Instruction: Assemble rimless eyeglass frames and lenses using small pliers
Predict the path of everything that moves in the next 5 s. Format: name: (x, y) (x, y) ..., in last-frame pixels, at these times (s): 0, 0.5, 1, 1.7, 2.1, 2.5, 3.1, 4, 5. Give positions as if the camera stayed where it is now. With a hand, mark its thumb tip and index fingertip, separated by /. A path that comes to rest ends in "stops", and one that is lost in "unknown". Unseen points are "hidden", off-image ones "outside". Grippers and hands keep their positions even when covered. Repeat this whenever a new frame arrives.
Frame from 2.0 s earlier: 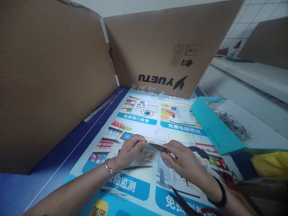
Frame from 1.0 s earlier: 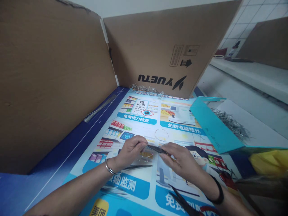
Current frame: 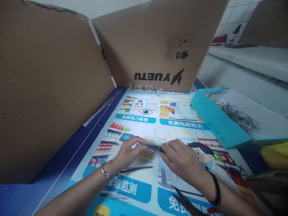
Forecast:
yellow-handled needle-nose pliers: (162, 149) (161, 154) (160, 156) (159, 153) (160, 150) (159, 151) (158, 154) (153, 167) (156, 163)
thin metal eyeglass frame: (146, 145) (145, 146) (145, 150) (145, 147) (145, 144) (145, 144) (142, 147) (142, 144) (142, 137)
left hand: (146, 146)/(146, 146) (139, 147)/(140, 147) (141, 150)/(144, 151) (142, 150)/(144, 151) (141, 150)/(146, 147) (141, 153)/(147, 150) (135, 150)/(136, 150) (135, 151)/(138, 149) (136, 154)/(140, 153)
right hand: (162, 152)/(164, 150) (161, 156)/(161, 152) (160, 158)/(159, 153) (160, 156)/(160, 151) (164, 154)/(162, 147) (164, 155)/(162, 148) (161, 156)/(160, 149) (152, 165)/(152, 180) (152, 163)/(158, 173)

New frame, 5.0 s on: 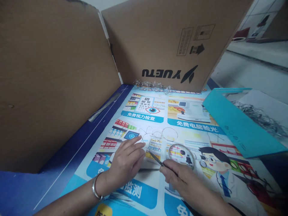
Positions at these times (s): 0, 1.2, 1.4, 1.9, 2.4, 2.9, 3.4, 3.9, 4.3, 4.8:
yellow-handled needle-nose pliers: (164, 166) (163, 170) (162, 170) (162, 169) (162, 167) (162, 167) (162, 166) (161, 172) (161, 169) (162, 167)
thin metal eyeglass frame: (148, 137) (150, 150) (149, 149) (149, 147) (148, 145) (147, 145) (146, 145) (145, 146) stops
left hand: (141, 155)/(146, 155) (145, 157)/(152, 155) (144, 157)/(149, 156) (140, 156)/(144, 156) (143, 155)/(146, 155) (142, 154)/(143, 156) stops
right hand: (160, 167)/(165, 178) (159, 172)/(162, 177) (160, 173)/(162, 179) (159, 171)/(162, 179) (159, 170)/(162, 178) (159, 171)/(163, 179) (160, 168)/(165, 179) (159, 174)/(161, 178) (160, 171)/(164, 180) (159, 170)/(163, 178)

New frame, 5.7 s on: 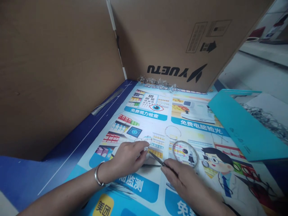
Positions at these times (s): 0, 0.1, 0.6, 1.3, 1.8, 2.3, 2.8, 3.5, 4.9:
thin metal eyeglass frame: (148, 143) (148, 144) (150, 146) (152, 149) (150, 155) (148, 153) (149, 149) (148, 147) (150, 144)
left hand: (144, 151)/(148, 145) (144, 151)/(149, 147) (144, 149)/(150, 148) (148, 153)/(155, 151) (147, 158)/(153, 158) (144, 159)/(150, 159) (145, 158)/(151, 158) (144, 150)/(149, 151) (142, 152)/(149, 148)
right hand: (161, 166)/(166, 175) (161, 165)/(166, 174) (161, 169)/(167, 179) (164, 165)/(167, 177) (165, 167)/(167, 180) (162, 170)/(172, 182) (162, 169)/(173, 180) (161, 173)/(164, 177) (161, 167)/(166, 173)

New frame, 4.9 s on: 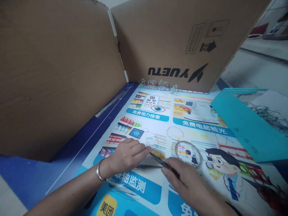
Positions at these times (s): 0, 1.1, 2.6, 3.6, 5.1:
yellow-handled needle-nose pliers: (166, 166) (166, 166) (166, 166) (167, 165) (172, 157)
left hand: (144, 152)/(151, 148) (145, 152)/(152, 150) (145, 154)/(152, 152) (148, 149)/(152, 149) (146, 145)/(150, 146)
right hand: (163, 168)/(168, 174) (164, 168)/(167, 174) (164, 167)/(169, 175) (164, 168)/(170, 175) (171, 162)/(171, 156)

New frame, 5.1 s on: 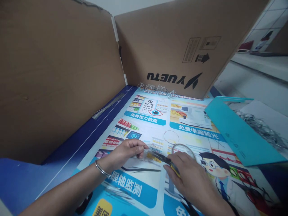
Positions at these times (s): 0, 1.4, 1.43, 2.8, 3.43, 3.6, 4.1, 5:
yellow-handled needle-nose pliers: (168, 161) (198, 134) (197, 133) (188, 130) stops
thin metal eyeglass frame: (151, 151) (147, 149) (147, 149) (169, 145) (170, 144) (170, 143) (169, 143) (164, 145)
left hand: (144, 148)/(147, 149) (141, 144)/(141, 143) (140, 143)/(141, 143) (166, 139)/(168, 143) (161, 134)/(167, 139) (163, 139)/(166, 138) (163, 136)/(165, 138) (161, 135)/(161, 139)
right hand: (167, 166)/(167, 159) (195, 137)/(196, 136) (195, 136)/(196, 135) (176, 136)/(172, 138) (179, 134)/(176, 138) (180, 133)/(176, 137) (179, 133)/(176, 136) (175, 136)/(169, 135)

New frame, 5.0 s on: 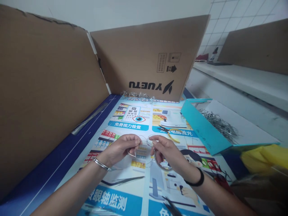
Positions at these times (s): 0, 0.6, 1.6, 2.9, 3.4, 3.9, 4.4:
thin metal eyeglass frame: (144, 151) (144, 150) (141, 153) (136, 155) (136, 151) stops
left hand: (139, 142)/(140, 145) (140, 141)/(141, 142) (134, 146)/(136, 149) (136, 145)/(134, 146) (136, 142)/(134, 144) (131, 142)/(132, 144) (130, 143)/(131, 142)
right hand: (152, 141)/(149, 140) (153, 141)/(149, 140) (149, 145)/(146, 146) (142, 158)/(139, 151) (142, 154)/(139, 152) (142, 154)/(145, 160) (143, 154)/(144, 156)

